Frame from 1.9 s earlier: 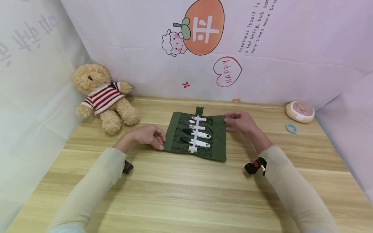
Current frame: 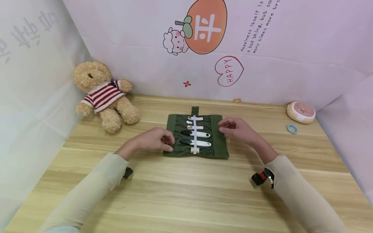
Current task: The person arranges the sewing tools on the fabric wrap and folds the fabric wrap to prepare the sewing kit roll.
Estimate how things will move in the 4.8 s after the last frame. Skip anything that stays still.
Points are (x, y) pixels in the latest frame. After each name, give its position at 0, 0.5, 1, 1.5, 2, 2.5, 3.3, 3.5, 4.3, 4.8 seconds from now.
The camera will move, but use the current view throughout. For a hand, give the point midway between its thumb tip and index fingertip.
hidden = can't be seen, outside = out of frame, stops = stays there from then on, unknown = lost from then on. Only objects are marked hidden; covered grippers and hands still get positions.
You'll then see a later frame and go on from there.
left hand: (176, 149) (180, 153) (179, 155) (180, 152) (179, 152) (179, 148) (181, 136) (186, 136) (198, 143) (198, 142)
right hand: (223, 128) (221, 145) (219, 160) (219, 160) (219, 157) (222, 152) (218, 138) (218, 138) (215, 136) (202, 146)

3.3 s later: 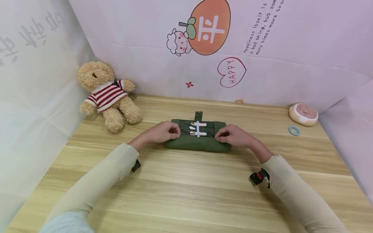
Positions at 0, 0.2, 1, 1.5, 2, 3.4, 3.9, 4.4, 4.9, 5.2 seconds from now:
left hand: (183, 137) (188, 136) (200, 143) (200, 142) (200, 142) (199, 139) (200, 137) stops
right hand: (220, 139) (220, 139) (217, 136) (204, 146) (203, 143) (207, 134) (208, 123) (208, 122) (207, 123) (206, 126)

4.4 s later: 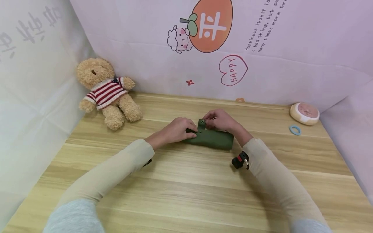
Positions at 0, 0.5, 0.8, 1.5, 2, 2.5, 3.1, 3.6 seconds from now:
right hand: (208, 120) (207, 122) (207, 125) (207, 130) (205, 136) (206, 137) stops

